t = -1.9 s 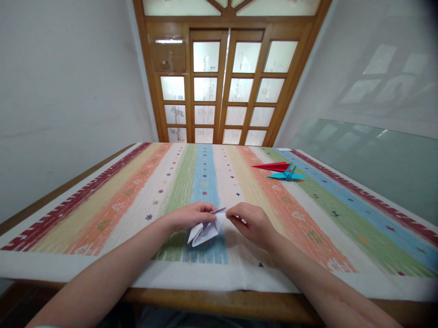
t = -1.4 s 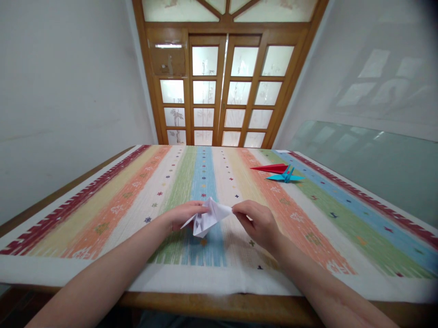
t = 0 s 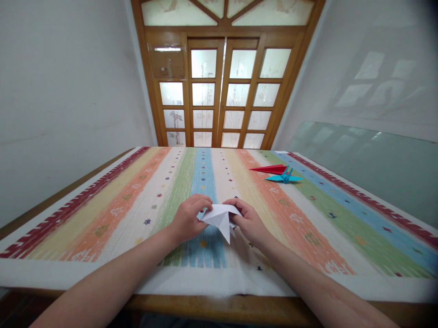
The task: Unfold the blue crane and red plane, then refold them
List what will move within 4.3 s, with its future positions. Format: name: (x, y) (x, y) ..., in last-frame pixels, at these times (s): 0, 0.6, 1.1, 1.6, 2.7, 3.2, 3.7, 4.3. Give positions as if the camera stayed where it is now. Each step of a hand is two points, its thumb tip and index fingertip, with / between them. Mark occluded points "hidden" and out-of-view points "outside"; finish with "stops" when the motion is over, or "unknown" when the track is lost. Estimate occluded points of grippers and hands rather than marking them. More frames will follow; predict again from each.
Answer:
white origami paper: (219, 219) (222, 211) (215, 206) (216, 204) (219, 204) (221, 201) (221, 209) (220, 211)
left hand: (210, 217)/(212, 213) (212, 221)/(218, 215) (211, 201)/(210, 206) (203, 192)/(206, 199) (200, 200)/(202, 201) (195, 198)/(200, 197) (208, 210)/(212, 207) (212, 209)/(211, 210)
right hand: (230, 217)/(223, 208) (238, 220)/(229, 208) (232, 217)/(223, 205) (228, 210)/(224, 198) (233, 212)/(227, 195) (235, 206)/(233, 190) (233, 213)/(228, 194) (228, 217)/(220, 201)

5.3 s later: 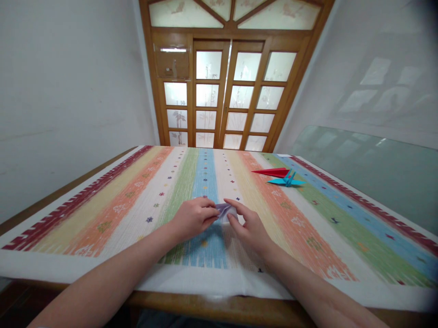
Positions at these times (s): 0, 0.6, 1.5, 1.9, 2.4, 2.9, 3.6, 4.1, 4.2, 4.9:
white origami paper: (224, 211) (222, 210) (220, 210) (221, 210) (220, 204) (216, 206) (217, 205) (220, 201) (218, 206) (222, 195)
left hand: (216, 217)/(221, 216) (217, 216)/(220, 214) (214, 211)/(214, 213) (213, 208)/(212, 210) (209, 203)/(210, 205) (203, 193)/(203, 196) unknown
right hand: (230, 215)/(224, 200) (230, 216)/(224, 201) (229, 217)/(221, 203) (230, 216)/(223, 203) (234, 213)/(228, 199) (235, 210)/(231, 210) (242, 199)/(242, 206) (252, 198)/(236, 196) (238, 214)/(227, 200) (238, 205)/(235, 191)

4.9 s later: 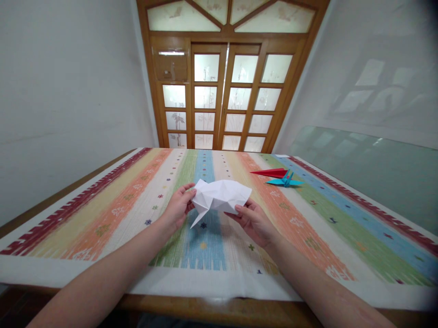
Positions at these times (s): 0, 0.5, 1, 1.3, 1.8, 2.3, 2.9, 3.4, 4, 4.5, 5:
white origami paper: (220, 196) (221, 204) (224, 198) (227, 196) (223, 201) (221, 201) (223, 197) (211, 213) (222, 230) (224, 222) (225, 231)
left hand: (196, 191)/(194, 185) (201, 196)/(199, 190) (200, 194)/(197, 189) (204, 197)/(199, 186) (207, 197)/(202, 183) (202, 191)/(197, 176) (205, 201)/(208, 188) (198, 189)/(195, 201) (208, 199)/(205, 209) (206, 197)/(201, 207) (214, 226)/(217, 208)
right hand: (236, 206)/(233, 192) (223, 226)/(219, 205) (230, 209)/(225, 200) (231, 207)/(226, 203) (232, 206)/(228, 203) (232, 207)/(228, 205) (242, 200)/(236, 203) (238, 206)/(235, 205) (231, 211)/(228, 215) (235, 207)/(234, 211) (231, 212)/(230, 216)

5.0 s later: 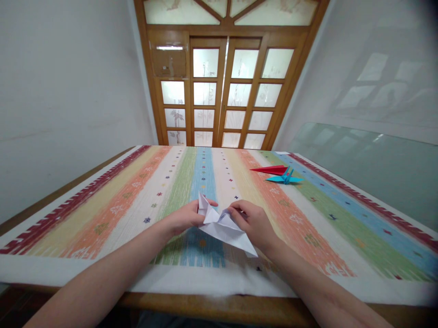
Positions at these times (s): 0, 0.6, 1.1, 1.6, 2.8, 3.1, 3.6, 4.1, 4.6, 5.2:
white origami paper: (224, 229) (223, 230) (220, 213) (214, 204) (223, 206) (225, 207) (220, 211) (221, 227) (220, 218) (224, 204)
left hand: (213, 224)/(216, 206) (210, 229)/(212, 218) (201, 217)/(204, 208) (204, 201)/(205, 200) (201, 192)/(199, 199) (201, 193)/(198, 200) (202, 198)/(202, 202) (202, 199)/(200, 203) (195, 190)/(193, 194) (202, 195)/(202, 198)
right hand: (231, 210)/(230, 213) (235, 205)/(235, 208) (244, 196)/(243, 202) (240, 200)/(240, 197) (255, 189)/(254, 192) (257, 186)/(255, 189) (243, 194)/(239, 193) (236, 200)/(232, 199) (242, 196)/(239, 193) (249, 191)/(246, 187)

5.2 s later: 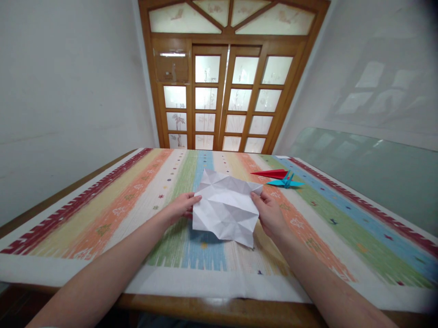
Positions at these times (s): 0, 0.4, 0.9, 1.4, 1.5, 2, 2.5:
white origami paper: (225, 207) (222, 191) (220, 188) (219, 191) (215, 190) (151, 162) (144, 171)
left hand: (204, 198)/(203, 201) (201, 196)/(199, 201) (200, 194)/(199, 196) (197, 195)/(197, 195) (193, 194)/(194, 194) (151, 179)/(149, 173) (145, 180)/(134, 172)
right hand: (250, 194)/(248, 190) (240, 201)/(237, 200) (239, 203)/(239, 206) (241, 201)/(239, 204) (242, 199)/(239, 202) (241, 202)/(238, 199) (238, 206)/(236, 204)

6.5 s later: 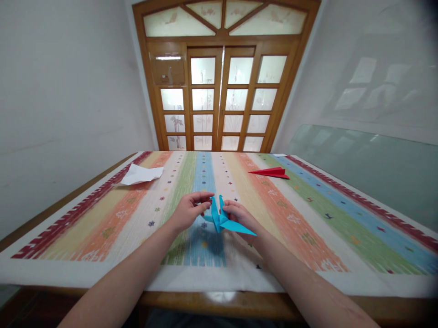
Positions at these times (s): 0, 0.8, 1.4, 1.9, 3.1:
left hand: (211, 204)/(214, 195) (215, 210)/(216, 208) (213, 212)/(215, 213) (211, 202)/(212, 204) (215, 210)/(216, 202)

